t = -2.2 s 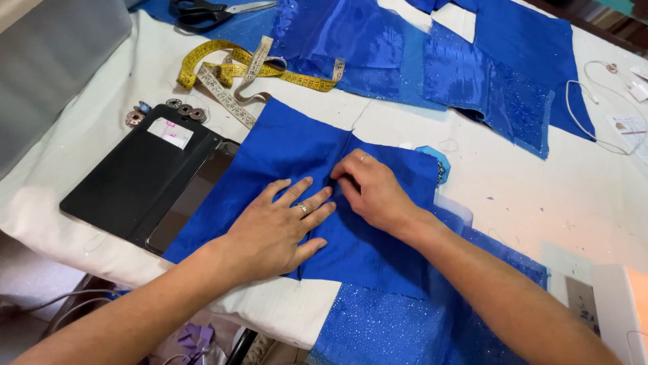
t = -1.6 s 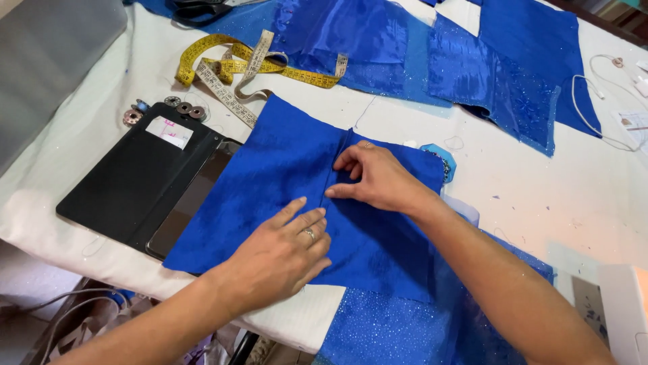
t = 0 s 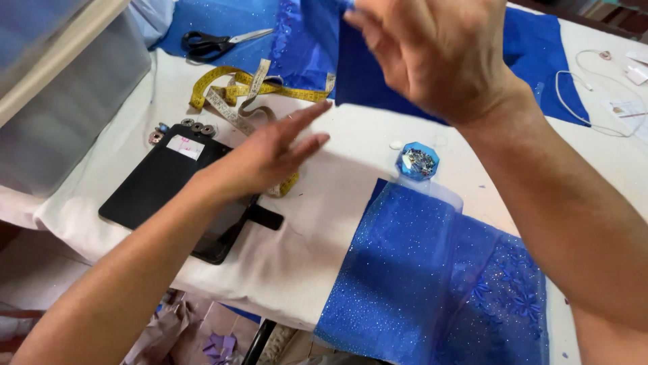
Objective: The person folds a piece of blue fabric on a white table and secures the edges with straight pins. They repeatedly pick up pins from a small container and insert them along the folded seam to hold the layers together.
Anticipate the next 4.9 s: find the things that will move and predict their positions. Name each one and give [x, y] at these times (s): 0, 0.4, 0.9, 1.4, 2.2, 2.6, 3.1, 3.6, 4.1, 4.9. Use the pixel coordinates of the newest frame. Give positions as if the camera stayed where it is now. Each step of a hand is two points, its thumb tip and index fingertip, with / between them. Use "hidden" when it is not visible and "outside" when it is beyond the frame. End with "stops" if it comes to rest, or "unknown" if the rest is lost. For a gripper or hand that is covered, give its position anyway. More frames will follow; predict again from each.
plain blue satin fabric panel: [380, 66] [358, 178] [377, 180] [330, 187] [326, 187] [323, 185] [325, 190] [322, 189] [323, 189] [330, 190]
left hand: [321, 142]/[328, 106] [278, 147]/[266, 139] [367, 186]/[351, 132] [244, 214]/[252, 176] [244, 204]/[252, 190] [286, 247]/[307, 236] [311, 281]/[302, 251] [308, 280]/[299, 257] [311, 282]/[298, 260] [322, 224]/[321, 205]
right hand: [337, 43]/[358, 40] [321, 249]/[311, 239] [329, 249]/[327, 244] [324, 223]/[324, 221] [305, 236]/[316, 215] [303, 244]/[312, 217] [305, 234]/[313, 216] [306, 231]/[313, 213] [307, 226]/[319, 203] [332, 182]/[332, 180]

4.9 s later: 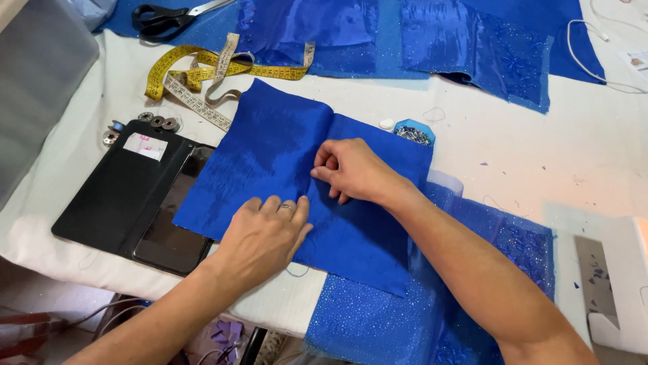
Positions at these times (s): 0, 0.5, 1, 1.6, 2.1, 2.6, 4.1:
left hand: [305, 224]/[303, 203] [305, 224]/[299, 218] [314, 185]/[312, 182] [316, 181]/[312, 162] [320, 179]/[317, 166] [322, 179]/[320, 152] [289, 268]/[286, 242]
right hand: [314, 176]/[314, 172] [308, 183]/[317, 168] [322, 164]/[330, 151] [320, 150]/[333, 146] [324, 138]/[329, 126] [328, 124]/[337, 120] [331, 113]/[342, 122]

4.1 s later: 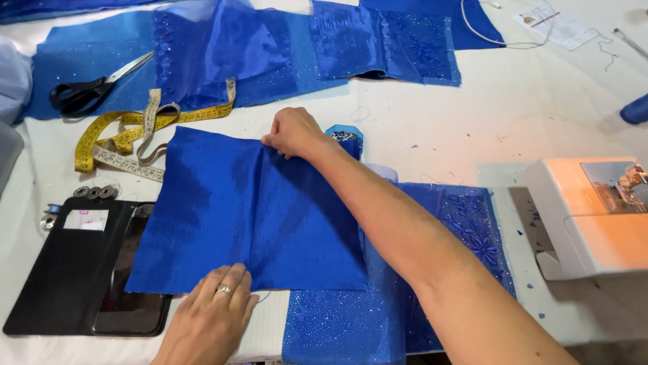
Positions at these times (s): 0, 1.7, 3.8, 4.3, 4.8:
plain blue satin fabric panel: [253, 213] [264, 222] hidden [229, 78] [363, 143]
glittery blue fabric panel: [400, 274] [400, 274] [345, 214] [360, 233] [360, 233]
left hand: [256, 296]/[248, 272] [284, 162]/[264, 140] unknown
right hand: [262, 140]/[274, 146] [355, 170]/[367, 150] [314, 282]/[305, 183] [356, 180]/[351, 150] [442, 44]/[481, 27]

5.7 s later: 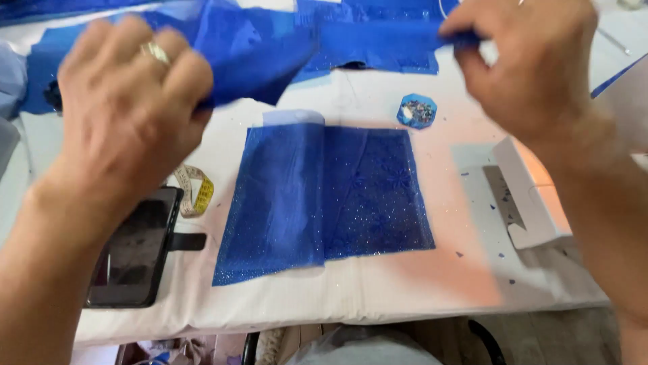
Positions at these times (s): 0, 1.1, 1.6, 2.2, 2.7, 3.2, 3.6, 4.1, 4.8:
plain blue satin fabric panel: [309, 51] [326, 185] [322, 185] [318, 187] [318, 191] [320, 187] [322, 188] stops
glittery blue fabric panel: [324, 198] [324, 198] [317, 219] [312, 210] [311, 219] [310, 227] [315, 225] [315, 225] [324, 195]
left hand: [184, 80]/[181, 96] [363, 301]/[352, 269] [406, 289]/[366, 236] [336, 303]/[290, 256] [291, 251]/[261, 232] [266, 235]/[250, 222] [250, 252]/[228, 229] [307, 268]/[314, 260] [309, 242]/[314, 244]

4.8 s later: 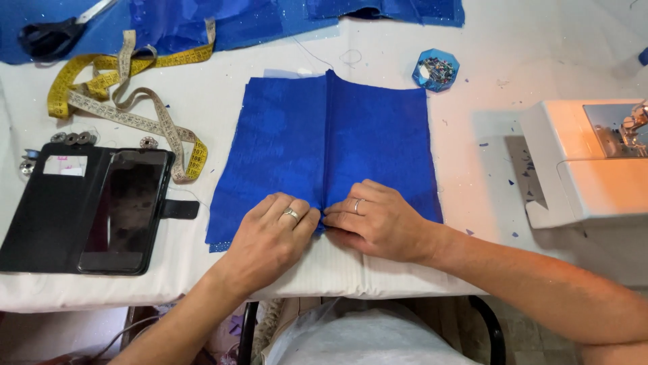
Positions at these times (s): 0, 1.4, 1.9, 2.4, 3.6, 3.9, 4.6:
plain blue satin fabric panel: [326, 154] [343, 189] [344, 188] stops
glittery blue fabric panel: [324, 162] [340, 194] stops
left hand: [306, 214]/[311, 216] [339, 261]/[333, 250] [329, 250]/[346, 244] [333, 251]/[339, 253] [333, 251]/[332, 257] [331, 247]/[329, 259] [334, 244]/[330, 255]
right hand: [325, 232]/[324, 222] [353, 252]/[355, 246] [355, 254]/[358, 253] [357, 252]/[365, 250] [372, 243]/[368, 251] [360, 249]/[359, 236] [360, 245]/[355, 232]

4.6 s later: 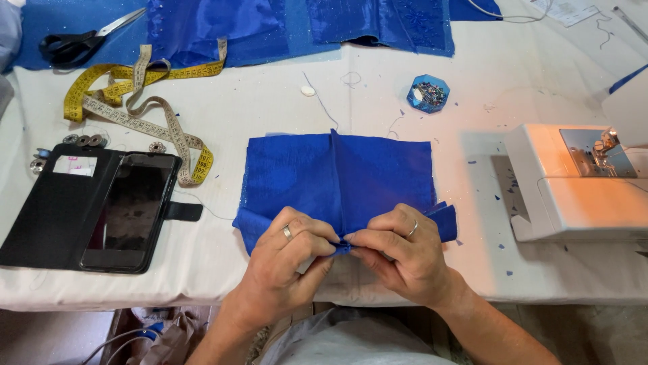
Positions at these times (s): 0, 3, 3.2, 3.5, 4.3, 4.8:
plain blue satin fabric panel: [338, 191] hidden [404, 187] [401, 171] [347, 172] [351, 173]
glittery blue fabric panel: [336, 196] hidden [442, 261] [398, 184] [346, 187] [349, 188]

